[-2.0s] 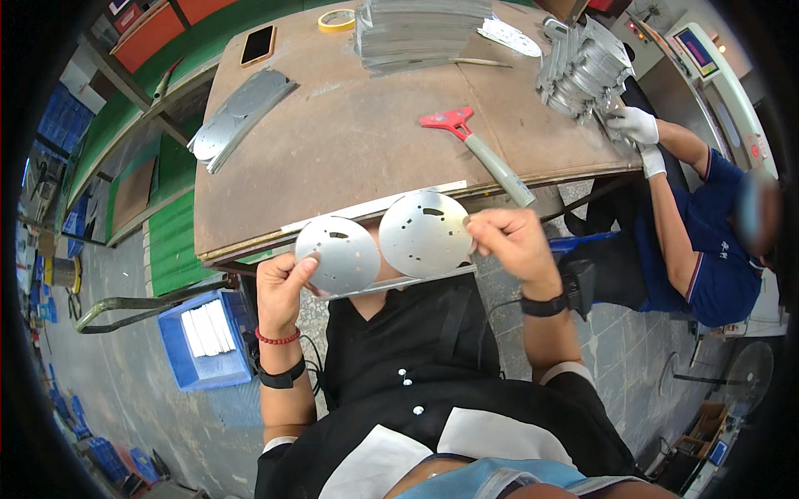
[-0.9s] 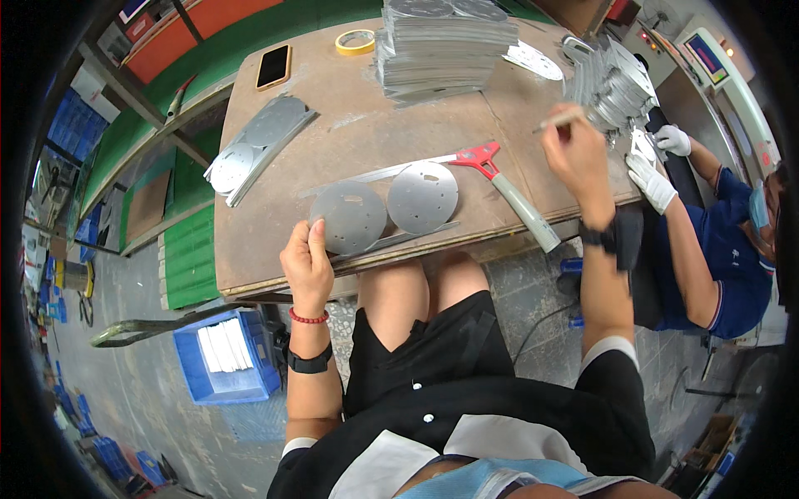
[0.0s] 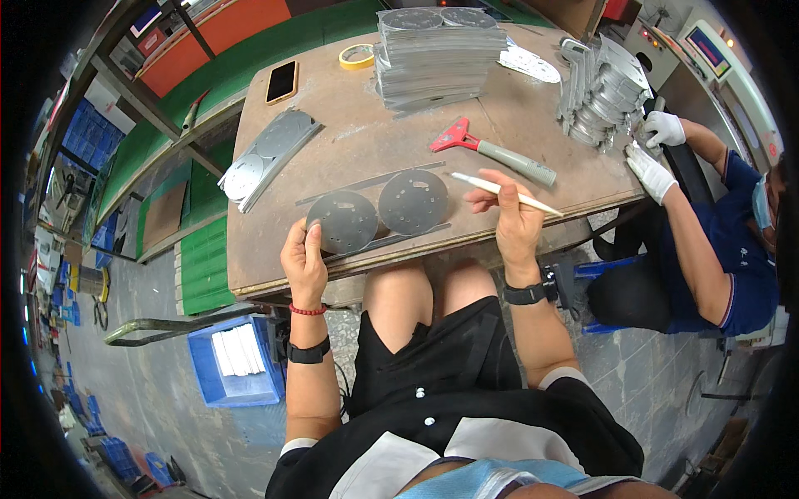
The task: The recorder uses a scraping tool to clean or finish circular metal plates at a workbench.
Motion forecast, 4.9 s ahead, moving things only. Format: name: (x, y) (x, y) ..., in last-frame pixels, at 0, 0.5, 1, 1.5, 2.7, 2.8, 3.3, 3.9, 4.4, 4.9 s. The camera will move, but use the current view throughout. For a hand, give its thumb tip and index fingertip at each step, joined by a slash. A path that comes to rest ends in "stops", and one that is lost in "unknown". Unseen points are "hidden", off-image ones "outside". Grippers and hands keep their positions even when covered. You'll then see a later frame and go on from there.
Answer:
white pen-shaped scraping knife: (506, 193) (486, 197) (473, 223) (466, 225) (495, 191) (494, 190) (479, 181) (520, 219) (523, 198) (487, 204)
left hand: (318, 230)/(323, 220) (317, 233)/(321, 224) (318, 234)/(322, 227) (318, 234)/(322, 229) (318, 234)/(323, 227) (318, 234)/(323, 227) (318, 234)/(323, 227) (304, 241)/(310, 234) (308, 233)/(315, 225) (314, 229)/(319, 224)
right hand: (491, 189)/(488, 169) (464, 192)/(463, 182) (461, 213)/(453, 200) (457, 216)/(447, 201) (461, 191)/(459, 183) (460, 192)/(459, 185) (452, 191)/(452, 185) (489, 211)/(486, 200) (511, 190)/(498, 188) (464, 191)/(462, 175)

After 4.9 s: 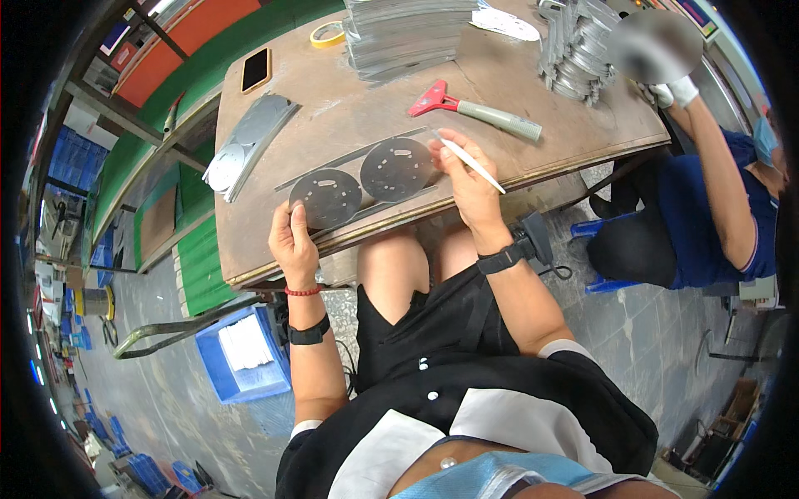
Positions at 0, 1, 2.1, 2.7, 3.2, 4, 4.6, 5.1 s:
double-disc metal plate: (362, 185) (427, 271) (453, 274) (458, 271) (456, 274) (456, 276) (448, 264) (440, 250)
white pen-shaped scraping knife: (471, 163) (522, 216) (531, 206) (529, 211) (523, 205) (518, 204) (563, 223) (522, 262)
left hand: (299, 209)/(304, 204) (396, 263)/(407, 254) (437, 260)/(446, 266) (451, 263)/(452, 267) (452, 264)/(445, 273) (454, 264)/(445, 275) (421, 248)/(438, 250) (407, 249)/(426, 244)
right hand: (447, 153)/(443, 138) (488, 204)/(484, 187) (492, 205)/(489, 206) (492, 212)/(488, 214) (490, 211)/(485, 215) (485, 213)/(480, 218) (539, 216)/(529, 214) (480, 260)/(474, 254)

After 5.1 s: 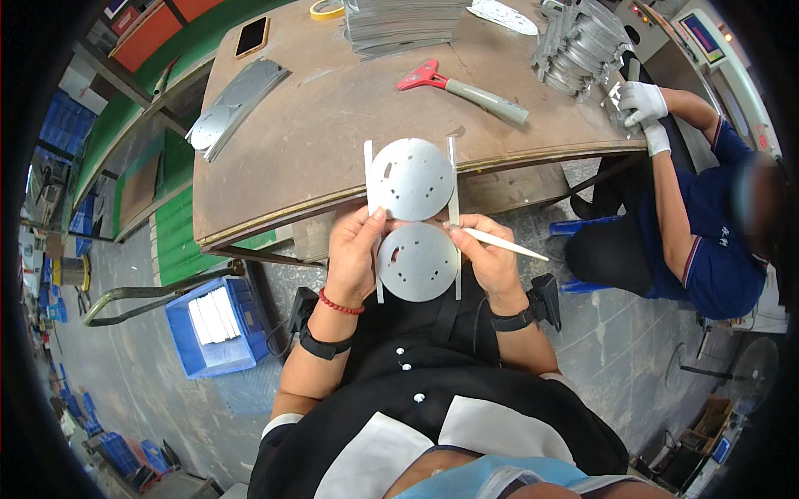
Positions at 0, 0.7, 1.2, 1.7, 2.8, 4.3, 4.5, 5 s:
double-disc metal plate: (413, 221) (434, 184) (455, 171) (452, 162) (420, 187) (428, 190) stops
white pen-shaped scraping knife: (497, 241) (507, 223) (519, 235) (502, 237) (476, 253) (481, 269) (446, 313) (440, 314)
left hand: (379, 217)/(400, 214) (380, 230)/(386, 242) (401, 245)/(415, 241) (417, 246)/(425, 235) (347, 216)/(363, 217) (355, 215)/(369, 218) (354, 213)/(369, 217) unknown
right hand: (454, 235)/(448, 229) (473, 207)/(465, 200) (485, 204)/(477, 194) (470, 206)/(468, 193) (432, 252)/(431, 250) (438, 258)/(436, 252) (429, 292)/(420, 280) (425, 294)/(413, 280)

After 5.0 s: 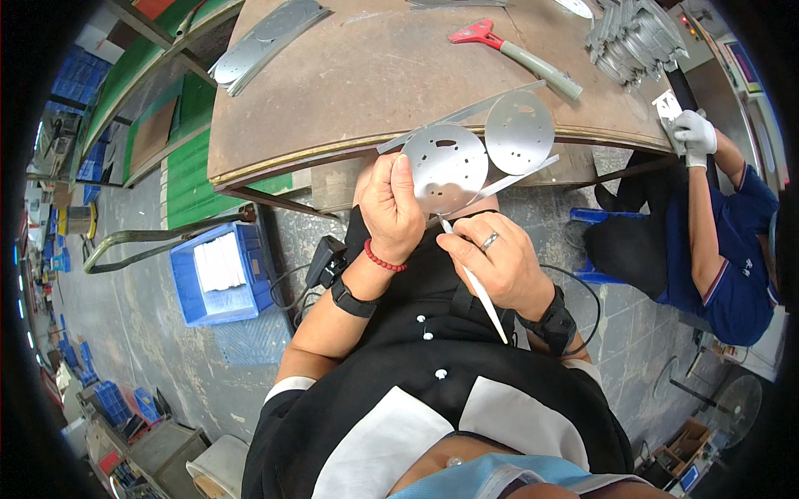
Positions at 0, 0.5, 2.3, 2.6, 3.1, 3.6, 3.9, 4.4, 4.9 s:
double-disc metal plate: (482, 146) (487, 147) (487, 156) (481, 151) (474, 146) (480, 160) (480, 163) (494, 156) (227, 37)
white pen-shaped scraping knife: (474, 281) (492, 279) (512, 213) (502, 211) (595, 223) (576, 214) (578, 215) (581, 217) (564, 195)
right hand: (459, 257)/(451, 240) (467, 248)/(465, 236) (477, 207)/(466, 213) (475, 206)/(461, 211) (587, 187)/(576, 167) (553, 179)/(542, 175) (551, 181)/(542, 173) (555, 180)/(549, 171) (545, 169)/(534, 160)

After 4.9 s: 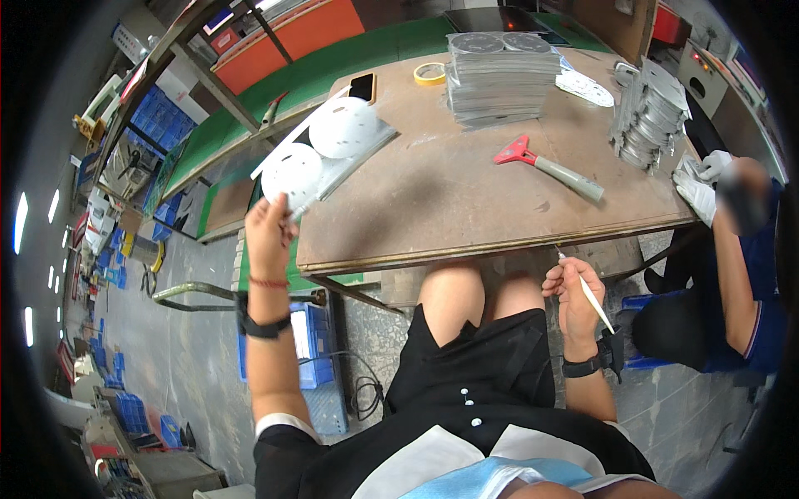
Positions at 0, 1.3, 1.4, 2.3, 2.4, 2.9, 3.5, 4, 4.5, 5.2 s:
double-disc metal plate: (318, 152) (352, 153) (350, 153) hidden hidden hidden hidden hidden hidden hidden
white pen-shaped scraping knife: (588, 292) (617, 260) (619, 222) (578, 146) stops
small stack of metal plates: (353, 162) (353, 162) (353, 162) (356, 153) (357, 155) (361, 155) (364, 116) (452, 174) (467, 179) (456, 194)
left hand: (287, 196)/(291, 208) (358, 164)/(338, 130) (358, 165)/(338, 132) (369, 166)/(342, 150) (370, 167)/(343, 152) (363, 153)/(340, 150) (356, 118)/(350, 108) (443, 164)/(416, 142) (464, 174)/(432, 148) (463, 190)/(446, 172)
right hand: (573, 271)/(564, 265) (617, 244)/(618, 221) (622, 211)/(618, 188) (583, 210)/(586, 200) (574, 217)/(577, 208) (558, 228)/(562, 223) (513, 210)/(522, 188) (451, 193)/(454, 160) (453, 202)/(463, 155) (450, 221)/(456, 184)

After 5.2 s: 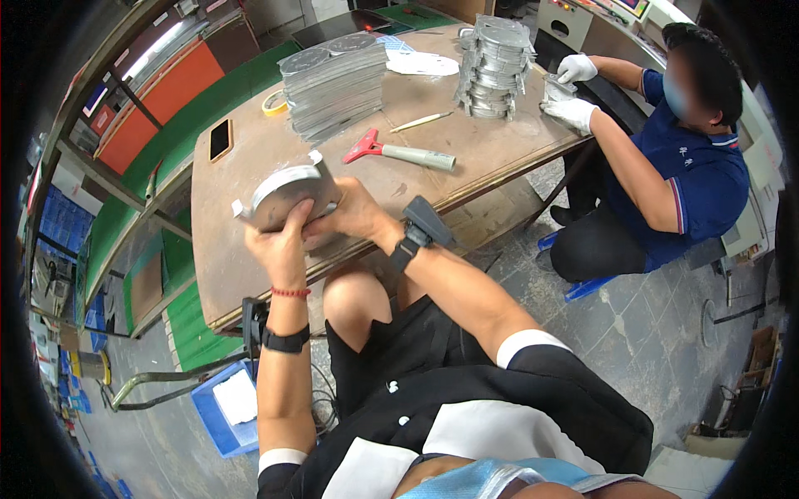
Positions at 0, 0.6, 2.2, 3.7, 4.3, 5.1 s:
small stack of metal plates: (291, 206) (293, 220) (293, 239) (301, 221) (307, 213) (305, 215)
left hand: (305, 200)/(286, 189) (317, 224)/(301, 215) (314, 239)/(301, 231) (331, 232)/(315, 218) (341, 223)/(320, 212) (335, 226)/(319, 215)
right hand: (307, 233)/(302, 197) (321, 244)/(317, 213) (326, 244)/(332, 219) (333, 236)/(336, 205) (332, 231)/(333, 197) (335, 233)/(331, 199)

